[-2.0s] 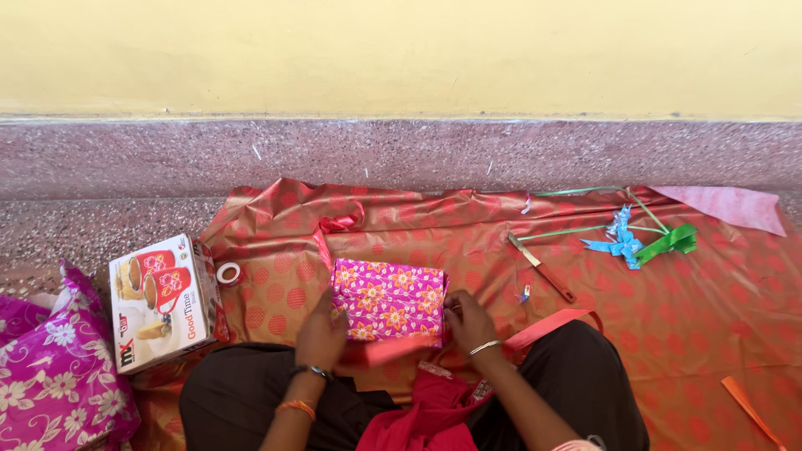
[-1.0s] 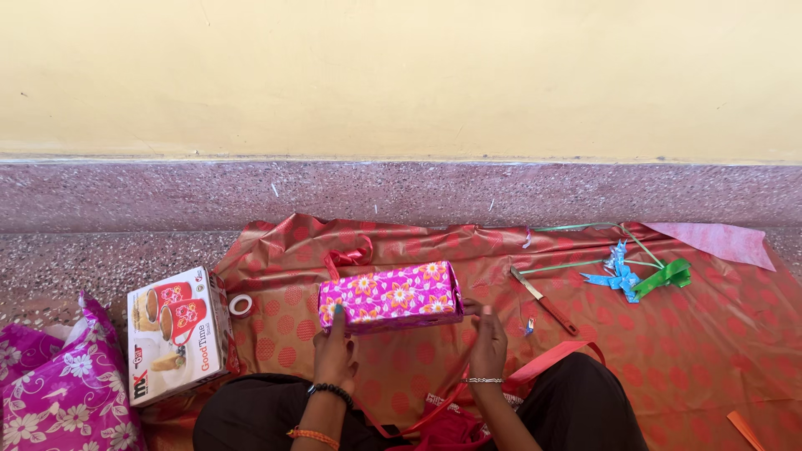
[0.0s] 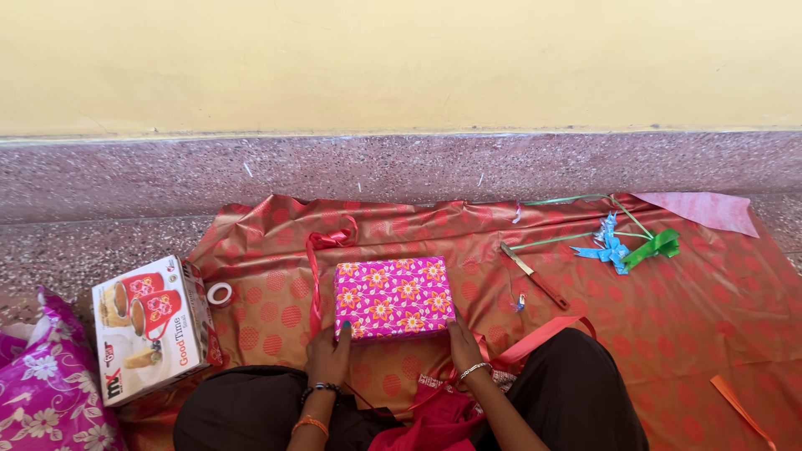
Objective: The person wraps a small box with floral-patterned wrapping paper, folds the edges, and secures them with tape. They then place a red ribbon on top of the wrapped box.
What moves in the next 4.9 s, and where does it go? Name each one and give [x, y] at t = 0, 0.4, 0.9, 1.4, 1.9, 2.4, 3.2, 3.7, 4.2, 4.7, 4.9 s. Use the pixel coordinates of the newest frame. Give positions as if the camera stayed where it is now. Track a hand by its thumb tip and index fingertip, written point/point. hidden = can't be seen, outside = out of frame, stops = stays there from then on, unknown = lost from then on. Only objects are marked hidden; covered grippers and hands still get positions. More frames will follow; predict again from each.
box wrapped in pink floral paper: [393, 297] [392, 297] [389, 296] [390, 296] [393, 298] [391, 301] [402, 305] [400, 310] [393, 314] stops
left hand: [348, 329]/[338, 327] [338, 325]/[337, 323] [327, 339]/[327, 314] [333, 333]/[328, 317] [336, 327]/[334, 331] [332, 318]/[327, 305] [330, 314]/[336, 304] [327, 314]/[330, 312] [327, 314]/[334, 315] [313, 309]/[330, 308] [313, 310]/[323, 312]
right hand: [452, 319]/[451, 305] [451, 314]/[452, 301] [450, 312]/[449, 304] [444, 316]/[450, 299] [446, 317]/[447, 305] [444, 310]/[454, 293] [464, 303]/[460, 290] [471, 303]/[466, 291] [467, 305]/[466, 292] [460, 308]/[455, 298] [457, 309]/[452, 298]

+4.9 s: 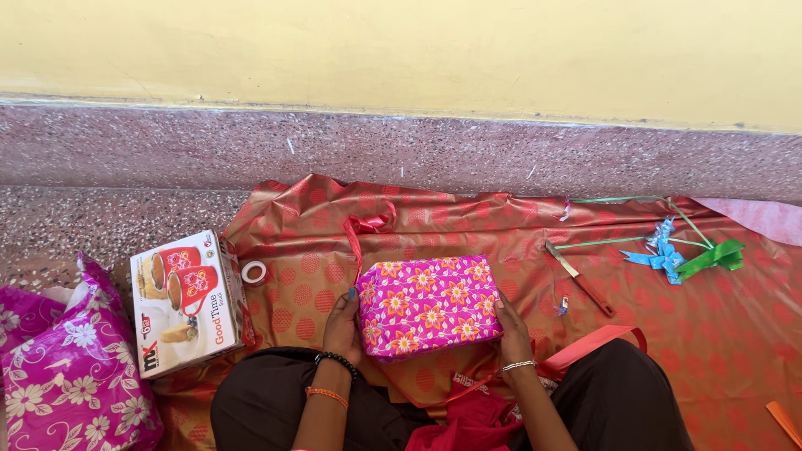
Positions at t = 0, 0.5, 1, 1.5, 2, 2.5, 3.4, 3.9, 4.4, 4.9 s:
box wrapped in pink floral paper: [429, 304] [427, 302] [425, 304] [423, 305] [419, 305] [442, 293] [396, 270] [382, 254] [376, 248] [403, 255]
long red ribbon: [565, 355] [565, 355] [565, 355] [565, 355] [565, 355] [565, 355] [565, 355] [565, 355] [538, 350] [536, 250]
left hand: [351, 291]/[361, 294] [353, 291]/[362, 296] [351, 298]/[361, 300] [354, 302]/[366, 297] [350, 301]/[366, 296] [372, 294]/[373, 291] [358, 291]/[340, 274] [343, 283]/[329, 270] [336, 281]/[329, 270] [342, 286]/[353, 276]
right hand: [499, 302]/[492, 290] [498, 301]/[491, 289] [492, 304]/[488, 289] [496, 305]/[485, 293] [493, 304]/[476, 300] [513, 296]/[501, 286] [468, 267]/[451, 261] [472, 304]/[470, 299] [417, 342]/[413, 323] [544, 272]/[535, 272]

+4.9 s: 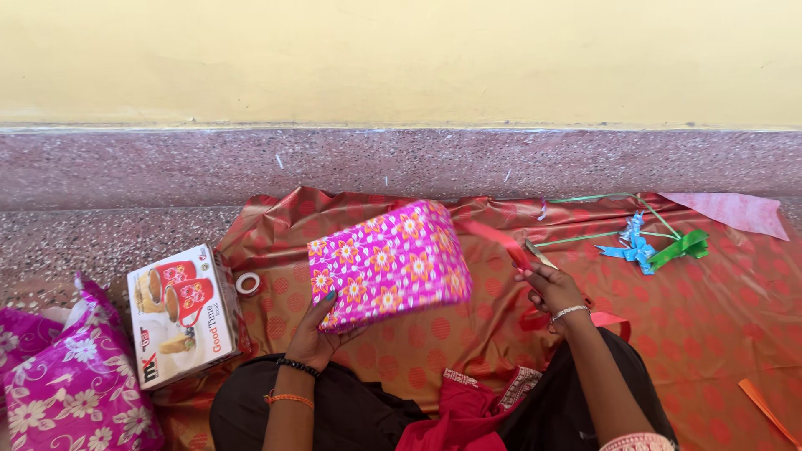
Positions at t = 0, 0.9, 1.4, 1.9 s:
long red ribbon: [516, 252] [435, 310] [503, 283] [529, 273]
left hand: [329, 297]/[340, 287] [323, 294]/[339, 284] [337, 301]/[348, 290] [348, 305]/[340, 287]
right hand: [526, 274]/[518, 274] [448, 309]/[442, 311] [510, 280]/[498, 273] [558, 262]/[546, 251]

